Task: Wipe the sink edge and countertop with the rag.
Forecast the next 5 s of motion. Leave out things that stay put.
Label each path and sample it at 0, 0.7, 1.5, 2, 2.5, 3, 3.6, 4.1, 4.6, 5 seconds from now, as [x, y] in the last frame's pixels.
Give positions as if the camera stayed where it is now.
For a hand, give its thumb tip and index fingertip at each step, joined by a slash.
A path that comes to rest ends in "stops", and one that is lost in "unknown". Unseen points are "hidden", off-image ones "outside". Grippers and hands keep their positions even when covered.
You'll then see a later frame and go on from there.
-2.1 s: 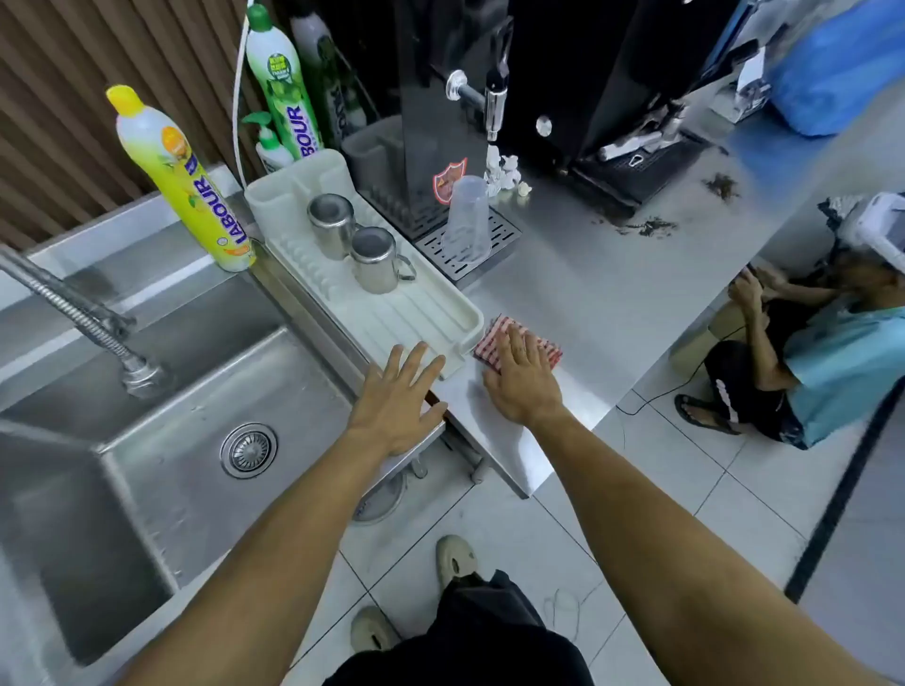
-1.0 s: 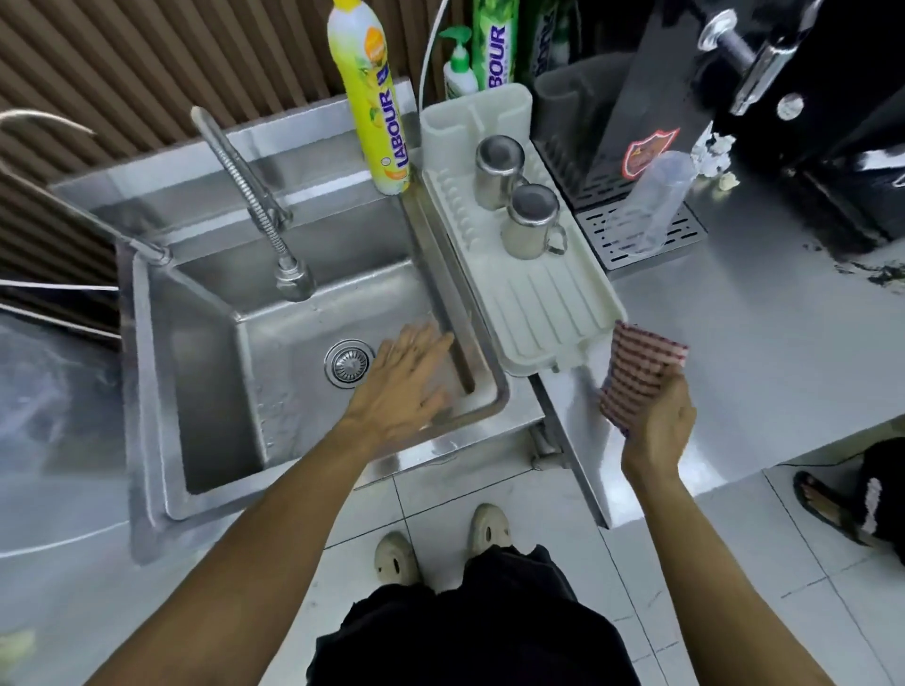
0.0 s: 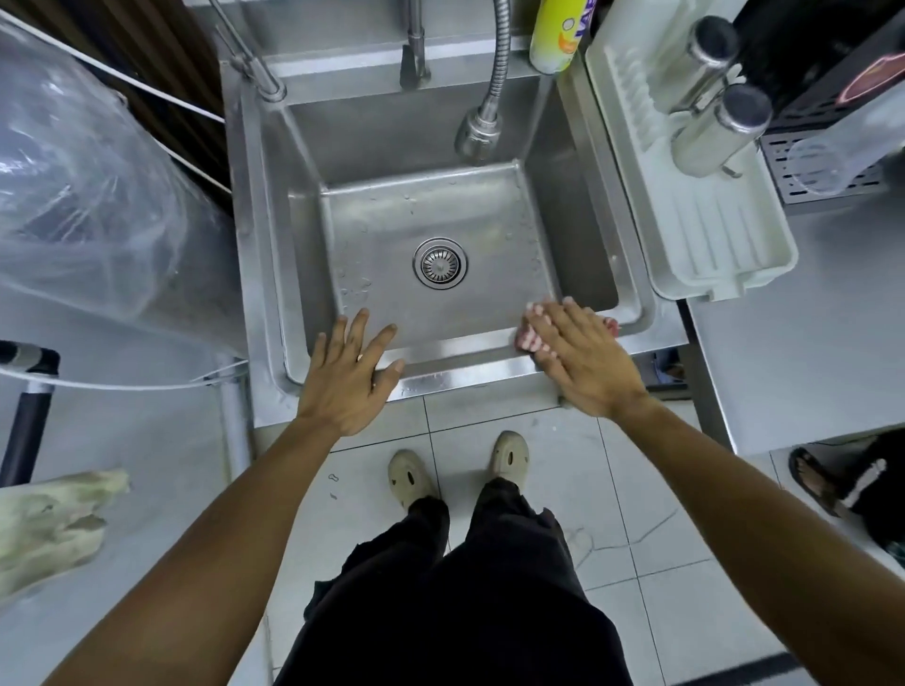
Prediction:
red and white checkered rag: [566, 330] [604, 325] [543, 343] [449, 357] [395, 369] [341, 370] [367, 358] [289, 365] [296, 376] [294, 359]
left hand: [396, 361]/[388, 327] [385, 355]/[383, 329] [361, 366]/[351, 332] [284, 345]/[273, 303] [284, 347]/[266, 305] [278, 356]/[255, 317] [271, 369]/[248, 332] [194, 335]/[206, 310] [234, 299]/[232, 280] [215, 377]/[213, 359]
right hand: [543, 352]/[538, 312] [581, 337]/[578, 306] [509, 345]/[526, 314] [438, 390]/[422, 353] [370, 404]/[369, 363] [309, 400]/[306, 358] [352, 371]/[345, 360] [277, 413]/[259, 370] [287, 416]/[256, 384] [294, 397]/[256, 377]

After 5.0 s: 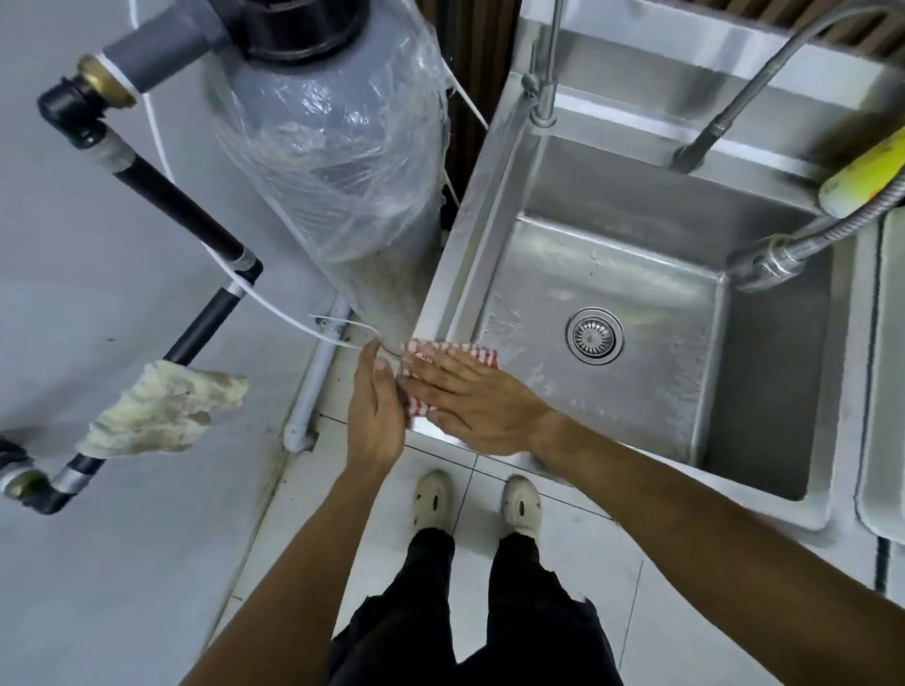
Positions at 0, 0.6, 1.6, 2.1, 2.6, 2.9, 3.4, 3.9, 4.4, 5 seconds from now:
red and white checkered rag: [447, 375] [472, 272] [481, 239] [504, 170] [518, 139] [522, 130] [525, 122] [519, 137] [552, 126] [603, 118]
left hand: [379, 359]/[377, 336] [456, 390]/[405, 366] [474, 329]/[451, 286] [486, 316]/[469, 275] [498, 267]/[493, 225] [496, 274]/[491, 232] stops
right hand: [430, 412]/[406, 373] [458, 296]/[434, 263] [462, 265]/[438, 236] [484, 182]/[475, 149] [489, 143]/[503, 108] [493, 128]/[509, 93] [483, 116]/[506, 80] [492, 143]/[507, 107] [565, 136]/[536, 134] [567, 125]/[580, 92]

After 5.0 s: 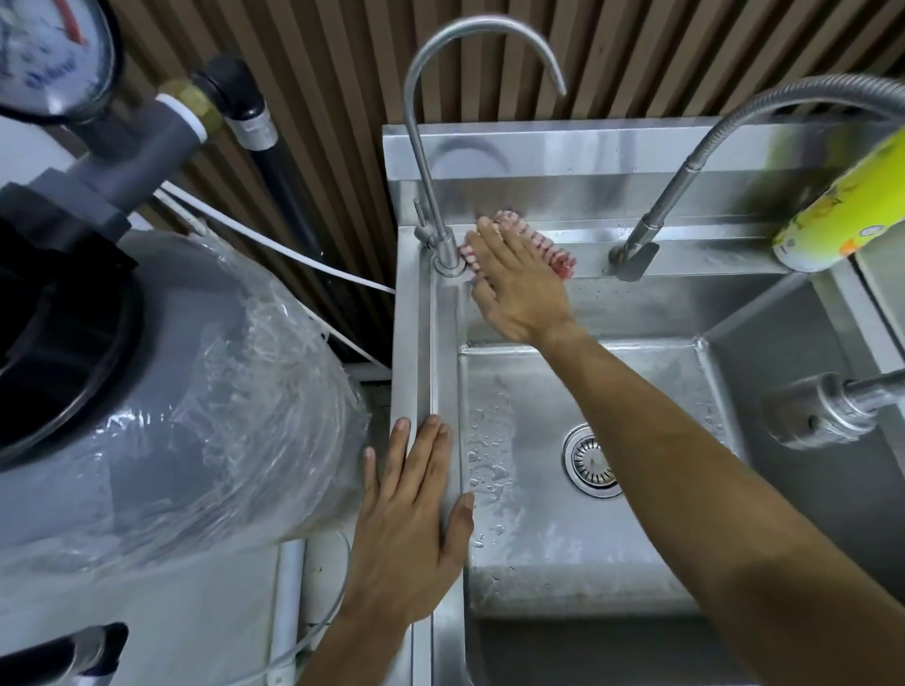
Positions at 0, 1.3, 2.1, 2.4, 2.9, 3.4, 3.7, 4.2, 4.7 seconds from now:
red and white checkered rag: [518, 250] [537, 246] [506, 268] [522, 251] [461, 160] [493, 171] [466, 198] [595, 182] [606, 147]
left hand: [462, 496]/[444, 430] [445, 296]/[425, 242] [401, 281]/[412, 266] [450, 311]/[423, 272] [461, 322]/[433, 279] stops
right hand: [481, 273]/[481, 229] [506, 274]/[506, 231] [465, 283]/[474, 245] [491, 273]/[499, 234] [440, 187]/[422, 135] [494, 199]/[464, 138] [456, 245]/[418, 217] [604, 178]/[646, 194] [601, 137]/[640, 146]

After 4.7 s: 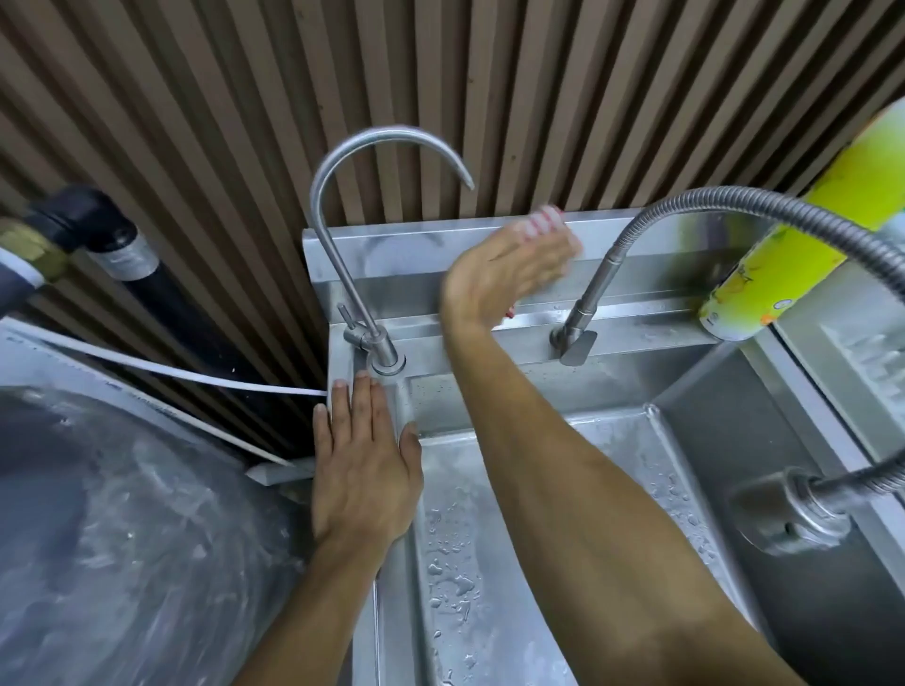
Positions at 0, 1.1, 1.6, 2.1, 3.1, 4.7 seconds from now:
red and white checkered rag: [532, 240] [518, 324] [495, 345] [488, 370] [596, 304] [623, 283]
left hand: [407, 424]/[369, 383] [411, 440]/[404, 410] [412, 440]/[408, 404] [411, 443]/[381, 382] [459, 424]/[459, 361] [548, 375]/[547, 316]
right hand: [525, 234]/[564, 237] [511, 345]/[546, 315] [485, 354]/[499, 330] [478, 382]/[473, 329] [592, 352]/[568, 306] [665, 225]/[635, 241]

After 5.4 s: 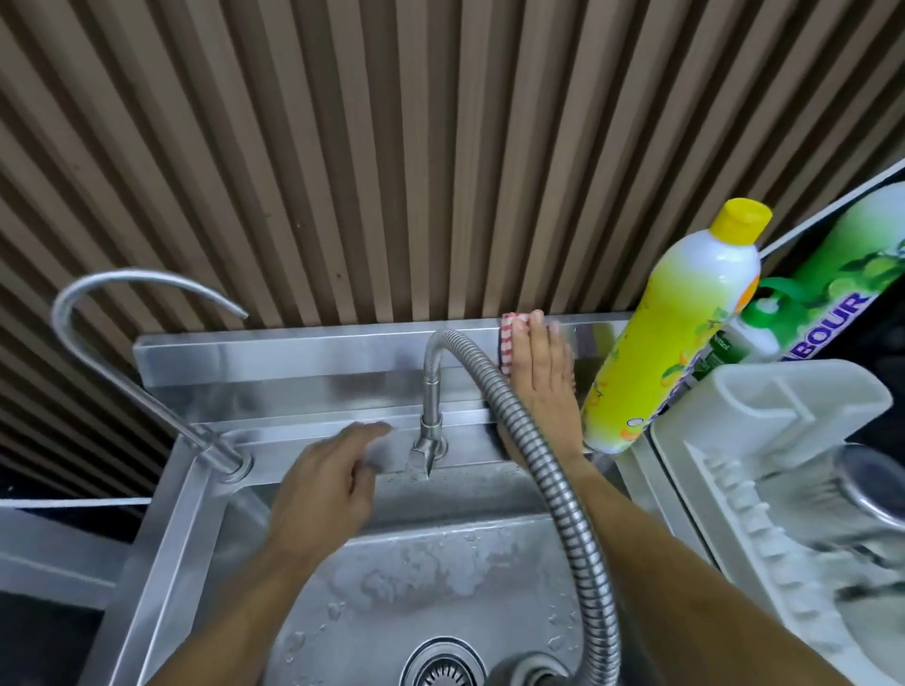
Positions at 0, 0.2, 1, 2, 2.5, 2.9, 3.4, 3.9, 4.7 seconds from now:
red and white checkered rag: [526, 347] [436, 368] [538, 419] hidden hidden hidden [568, 417] [602, 334] [631, 372]
yellow dish soap bottle: [670, 334] [670, 334] [670, 334] [670, 334] [714, 317] [673, 305] [495, 361] [479, 345] [482, 331]
left hand: [357, 465]/[389, 420] [356, 421]/[387, 348] [387, 454]/[391, 408] unknown
right hand: [510, 378]/[537, 318] [445, 400]/[422, 354] [499, 435]/[512, 399] unknown

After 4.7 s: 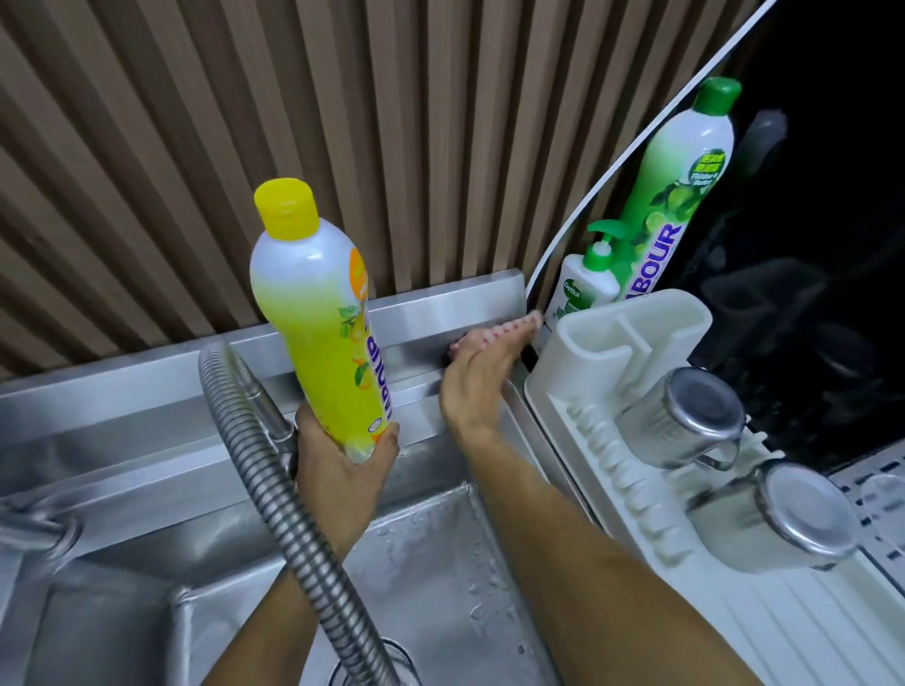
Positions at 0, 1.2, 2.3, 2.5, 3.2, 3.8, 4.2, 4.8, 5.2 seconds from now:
red and white checkered rag: [493, 337] [435, 393] [496, 372] [528, 462] [575, 553] [583, 510] [646, 643] [644, 621] outside
yellow dish soap bottle: [324, 325] [321, 313] [414, 239] [464, 271] [490, 278] [488, 300] stops
left hand: [403, 425]/[337, 395] [402, 422]/[329, 390] [475, 380]/[421, 323] [492, 396]/[446, 340] [513, 410]/[467, 371] [406, 445]/[413, 403] [400, 448]/[416, 406] outside/[482, 656] [612, 597]/[587, 517]
right hand: [475, 332]/[531, 322] [402, 438]/[404, 387] [458, 405]/[483, 372] [507, 523]/[525, 457] [511, 576]/[574, 530] [535, 546]/[556, 480] [604, 673]/[622, 603] [584, 653]/[606, 582] outside

